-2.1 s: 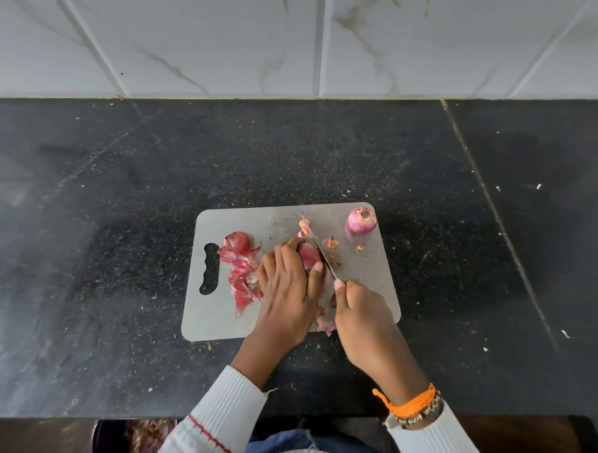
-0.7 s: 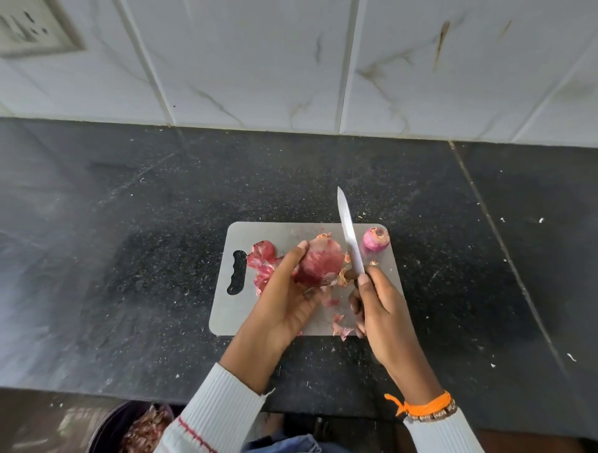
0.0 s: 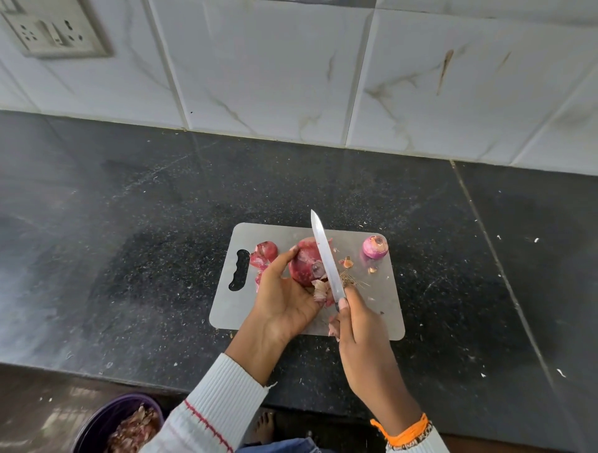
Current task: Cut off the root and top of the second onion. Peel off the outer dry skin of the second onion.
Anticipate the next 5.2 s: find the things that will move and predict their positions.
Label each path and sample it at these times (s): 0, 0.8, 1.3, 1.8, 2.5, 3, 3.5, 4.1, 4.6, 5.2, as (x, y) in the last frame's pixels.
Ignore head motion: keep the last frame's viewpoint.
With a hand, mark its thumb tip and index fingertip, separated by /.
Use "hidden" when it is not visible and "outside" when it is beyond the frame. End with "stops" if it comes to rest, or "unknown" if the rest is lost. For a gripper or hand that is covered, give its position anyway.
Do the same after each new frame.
large red onion: (309, 262) (310, 252) (312, 255) (323, 243) (321, 261) (325, 262) (330, 271) (335, 278) (331, 285) (350, 271)
kitchen knife with black handle: (339, 297) (341, 291) (351, 284) (335, 273) (364, 272) (348, 289) hidden hidden hidden hidden
left hand: (305, 247)/(336, 253) (304, 239)/(331, 248) (317, 243)/(322, 241) (310, 232)/(338, 262) (328, 257)/(327, 248) (303, 239)/(339, 272) (309, 246)/(341, 269) (326, 263)/(330, 261) (317, 254)/(320, 268) (314, 268)/(327, 254)
right hand: (336, 296)/(323, 294) (334, 300)/(330, 277) (351, 288)/(343, 286) (325, 287)/(332, 266) (364, 269)/(357, 290) (350, 286)/(357, 285) (321, 279)/(334, 250) (322, 287)/(337, 257) (328, 302)/(334, 264) (363, 276)/(352, 256)

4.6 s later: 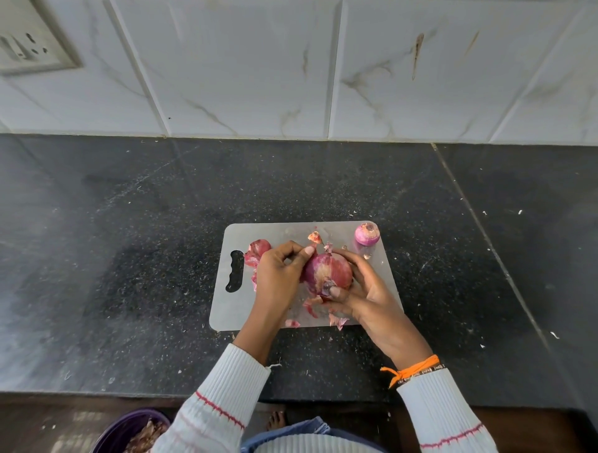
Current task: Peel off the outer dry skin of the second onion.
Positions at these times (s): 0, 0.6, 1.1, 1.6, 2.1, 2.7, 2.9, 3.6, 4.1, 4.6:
large red onion: (327, 275) (345, 258) (337, 263) (337, 267) (334, 266) (326, 267) (328, 270) (326, 264) stops
left hand: (311, 246)/(315, 259) (309, 261)/(320, 245) (331, 262)/(335, 249) (335, 267)/(333, 253) (329, 266)/(336, 259) (327, 269)/(325, 257) (328, 268)/(331, 264) (324, 264)/(329, 257) (328, 264)/(335, 260) (329, 266)/(323, 257)
right hand: (327, 291)/(329, 254) (357, 261)/(346, 245) (340, 272)/(346, 240) (352, 252)/(347, 244) (363, 255)/(357, 247) (344, 254)/(345, 250) (349, 255)/(351, 250) (353, 263)/(349, 259) (331, 253)/(340, 245) (357, 246)/(354, 248)

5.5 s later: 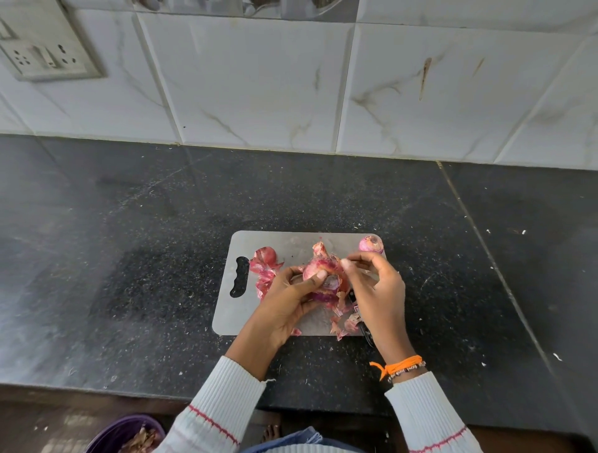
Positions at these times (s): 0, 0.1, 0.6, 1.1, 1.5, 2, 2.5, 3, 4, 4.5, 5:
large red onion: (325, 279) (325, 279) (329, 283) (326, 272) (331, 281) (337, 281) (319, 270) (320, 275) (319, 265) (315, 273) (317, 270)
left hand: (325, 276)/(317, 269) (329, 276)/(317, 268) (328, 280)/(318, 273) (314, 266)/(321, 264) (328, 279)/(329, 261) (329, 279)/(334, 263) (311, 266)/(322, 260) (315, 270)/(324, 264) (314, 268)/(320, 263) (319, 268)/(321, 261) (315, 264)/(322, 266)
right hand: (344, 260)/(347, 257) (333, 264)/(342, 260) (356, 264)/(357, 264) (358, 277)/(352, 274) (335, 262)/(339, 256) (355, 265)/(355, 270) (351, 262)/(349, 249) (331, 269)/(326, 260) (357, 270)/(353, 264) (332, 268)/(327, 262) (361, 274)/(352, 265)

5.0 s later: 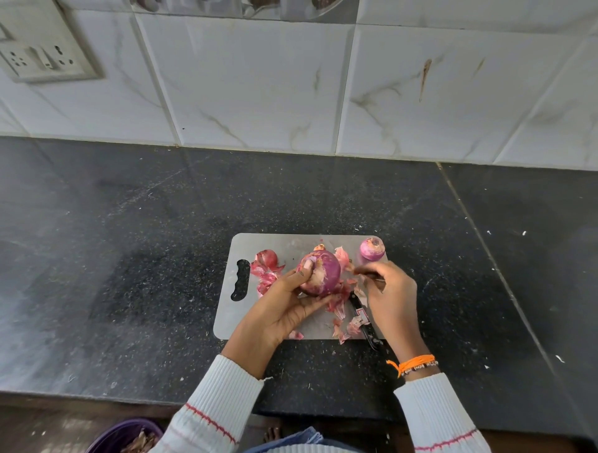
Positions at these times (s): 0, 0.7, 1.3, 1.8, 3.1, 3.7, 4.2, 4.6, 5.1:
large red onion: (319, 273) (333, 272) (340, 271) (343, 273) (352, 278) (342, 271) (341, 275) (334, 265) (331, 261)
left hand: (317, 267)/(324, 269) (318, 270)/(321, 253) (323, 267)/(323, 265) (319, 270)/(324, 266) (322, 271)/(328, 277) (314, 264)/(324, 256) (342, 287)/(335, 253) (323, 265)/(337, 272) (316, 260)/(336, 271)
right hand: (363, 277)/(354, 268) (327, 291)/(336, 253) (328, 288)/(344, 250) (324, 281)/(348, 249) (327, 282)/(365, 259) (337, 280)/(355, 254) (354, 269)/(351, 254) (356, 279)/(356, 271) (349, 288)/(353, 281)

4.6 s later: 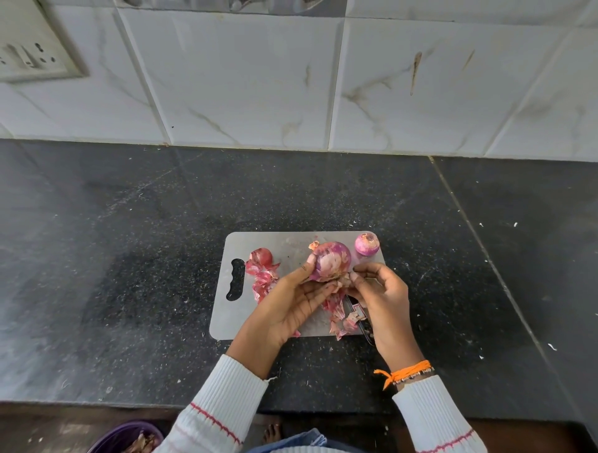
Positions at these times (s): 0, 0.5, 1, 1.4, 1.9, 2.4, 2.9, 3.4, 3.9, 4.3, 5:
large red onion: (329, 262) (326, 258) (327, 264) (329, 273) (341, 266) (331, 272) (328, 272) (328, 272) (327, 273) (332, 272) (323, 277)
left hand: (318, 262)/(332, 269) (311, 257)/(331, 267) (309, 262)/(336, 273) (340, 287)/(330, 254) (341, 293)/(330, 249) (343, 294)/(323, 259) (342, 293)/(318, 258) (342, 290)/(319, 259) (340, 289)/(319, 259) (334, 290)/(323, 262) (334, 290)/(316, 262)
right hand: (352, 275)/(352, 267) (345, 284)/(349, 277) (331, 277)/(342, 243) (348, 289)/(342, 261) (349, 270)/(354, 246) (349, 272)/(352, 260) (347, 277)/(349, 268) (352, 271)/(351, 266) (346, 279)/(349, 271) (366, 273)/(370, 272) (337, 282)/(342, 261)

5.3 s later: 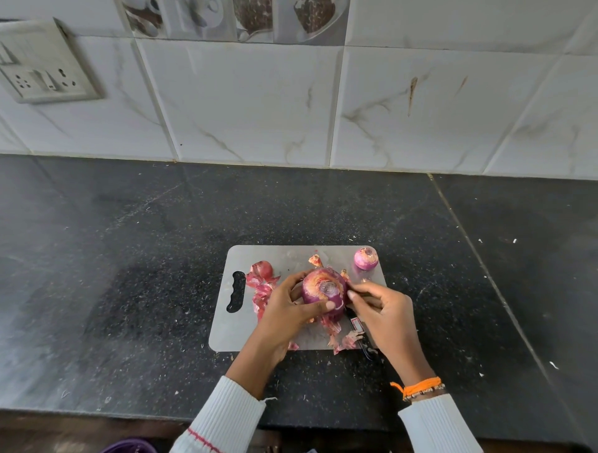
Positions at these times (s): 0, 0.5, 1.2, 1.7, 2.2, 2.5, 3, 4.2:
left hand: (337, 306)/(321, 273) (335, 307)/(321, 276) (337, 303)/(326, 276) (336, 295)/(316, 272) (332, 291)/(324, 273) (328, 293)/(318, 269) (329, 297)/(319, 274) (323, 291)/(317, 269)
right hand: (349, 295)/(347, 278) (340, 302)/(343, 284) (354, 292)/(350, 281) (339, 288)/(341, 289) (346, 288)/(353, 292) (341, 288)/(341, 272) (344, 288)/(342, 281) (358, 289)/(348, 286)

